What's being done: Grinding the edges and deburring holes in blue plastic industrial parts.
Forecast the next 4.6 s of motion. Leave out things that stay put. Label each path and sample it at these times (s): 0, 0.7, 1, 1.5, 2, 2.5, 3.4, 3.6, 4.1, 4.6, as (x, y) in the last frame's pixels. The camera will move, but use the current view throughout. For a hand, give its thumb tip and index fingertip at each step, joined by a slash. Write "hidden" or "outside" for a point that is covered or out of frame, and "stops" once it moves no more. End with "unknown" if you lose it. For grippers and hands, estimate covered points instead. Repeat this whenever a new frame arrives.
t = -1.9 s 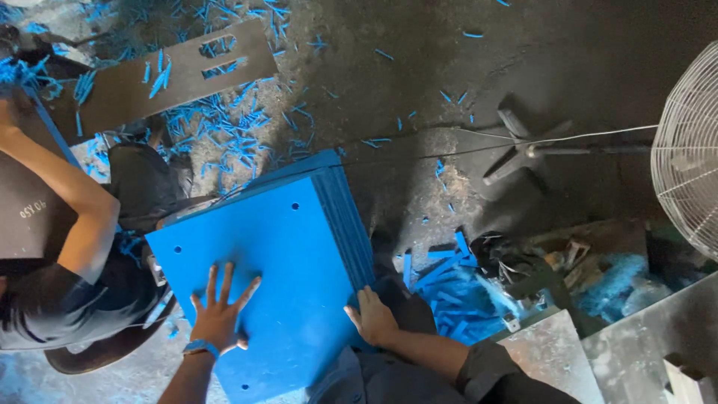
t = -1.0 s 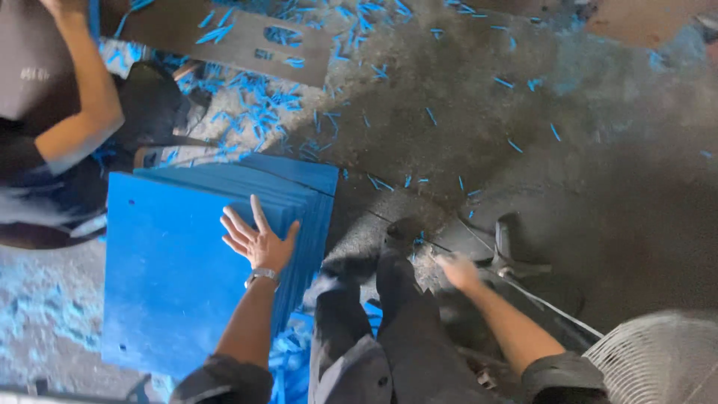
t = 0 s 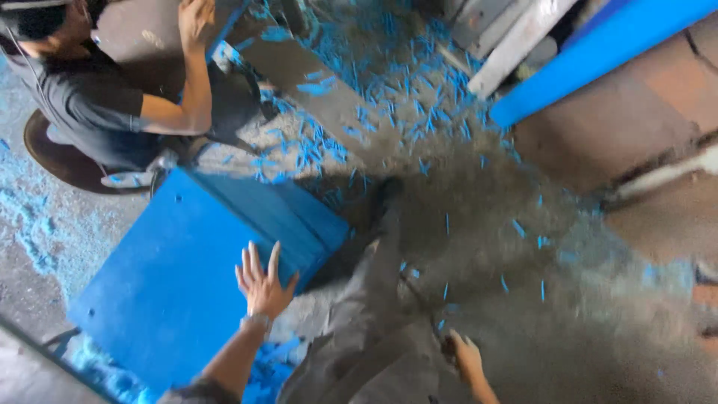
open metal paint can: hidden (285, 56) (285, 56) (285, 56) (334, 58) (425, 38) (420, 4) outside outside outside
left hand: (298, 282)/(276, 251) (311, 189)/(288, 177) (376, 76)/(364, 69) (310, 59)/(285, 54) (342, 89)/(341, 84) (425, 78)/(426, 74) (412, 95)/(410, 100) (411, 110)/(406, 113) (416, 73)/(404, 71) (380, 77)/(372, 79)
right hand: (453, 334)/(449, 340) (451, 140)/(449, 148) (402, 125)/(402, 133) (401, 115)/(400, 122) (400, 105)/(398, 114) (435, 91)/(437, 98) (427, 81)/(431, 85) (429, 76)/(433, 76) (423, 88)/(428, 91) (370, 73)/(374, 72)

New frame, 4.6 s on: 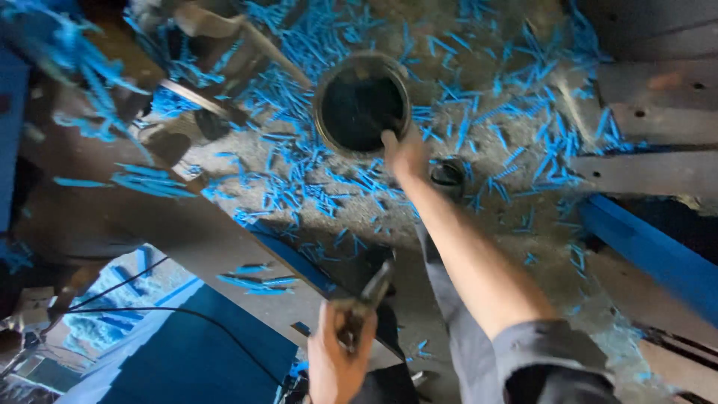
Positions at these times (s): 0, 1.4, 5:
small handheld deburring tool: (366, 301) outside outside
left hand: (372, 316)/(354, 309) outside unknown
right hand: (387, 133)/(398, 121) outside outside

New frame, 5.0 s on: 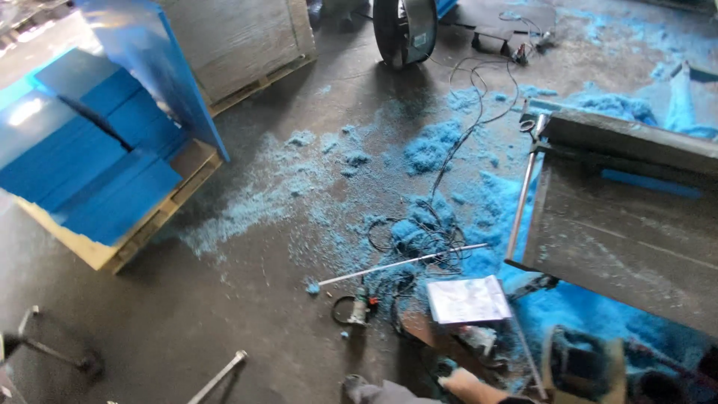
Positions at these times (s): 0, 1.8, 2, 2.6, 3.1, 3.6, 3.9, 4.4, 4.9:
small handheld deburring tool: (444, 370) (302, 79) (321, 72) outside outside outside outside outside outside
right hand: (439, 380)/(451, 383) (299, 74)/(301, 83) (319, 69)/(317, 76) outside outside outside outside outside outside

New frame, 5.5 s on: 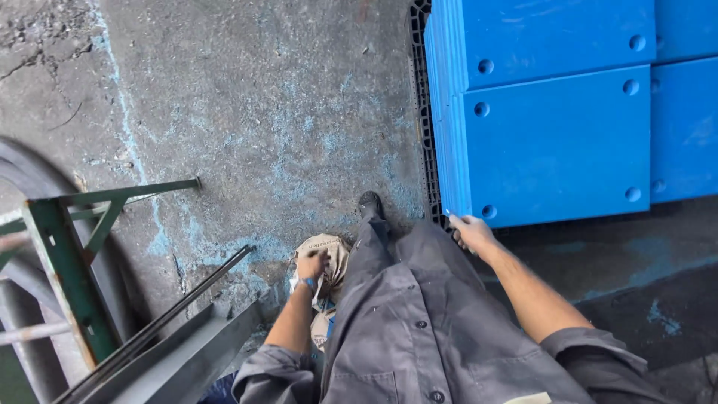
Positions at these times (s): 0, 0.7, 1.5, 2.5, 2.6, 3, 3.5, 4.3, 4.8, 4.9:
small handheld deburring tool: (453, 221) (488, 138) (478, 120) (438, 49) (445, 27) outside outside outside outside outside
left hand: (326, 249)/(326, 250) (360, 147)/(359, 154) (326, 85)/(325, 92) outside outside outside outside outside outside outside
right hand: (451, 218)/(452, 229) (483, 131)/(481, 148) (476, 113)/(471, 130) (438, 38)/(428, 59) (443, 15)/(434, 36) outside outside outside outside outside

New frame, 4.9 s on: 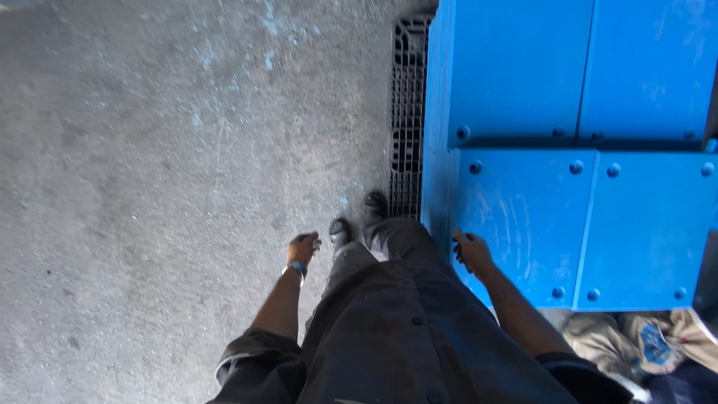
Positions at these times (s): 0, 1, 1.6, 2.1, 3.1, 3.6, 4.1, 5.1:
small handheld deburring tool: (460, 239) (424, 53) (471, 5) outside outside outside outside outside
left hand: (316, 234)/(316, 235) (241, 46)/(245, 53) outside/(298, 5) outside outside outside outside outside
right hand: (455, 230)/(452, 242) (415, 41)/(410, 65) outside/(460, 20) outside outside outside outside outside

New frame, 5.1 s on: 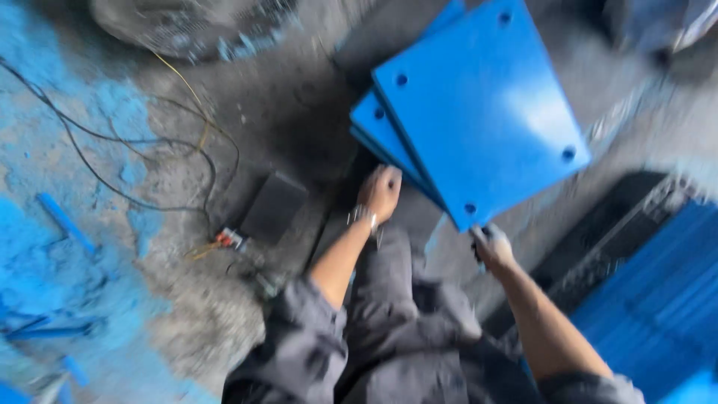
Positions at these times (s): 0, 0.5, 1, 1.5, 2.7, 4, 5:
small handheld deburring tool: (480, 233) (464, 209) (512, 214) (583, 148) (580, 157) (481, 238) (487, 223)
blue plastic plate with four corner holes: (480, 112) (472, 114) (463, 134) (455, 138) stops
left hand: (398, 177)/(395, 174) (404, 111)/(402, 91) (428, 130)/(420, 117) (488, 128)/(492, 103) stops
right hand: (471, 226)/(474, 235) (453, 208)/(467, 210) (515, 207)/(507, 219) (581, 151)/(591, 148) (583, 154)/(582, 172) (483, 239)/(475, 258) (489, 230)/(493, 235)

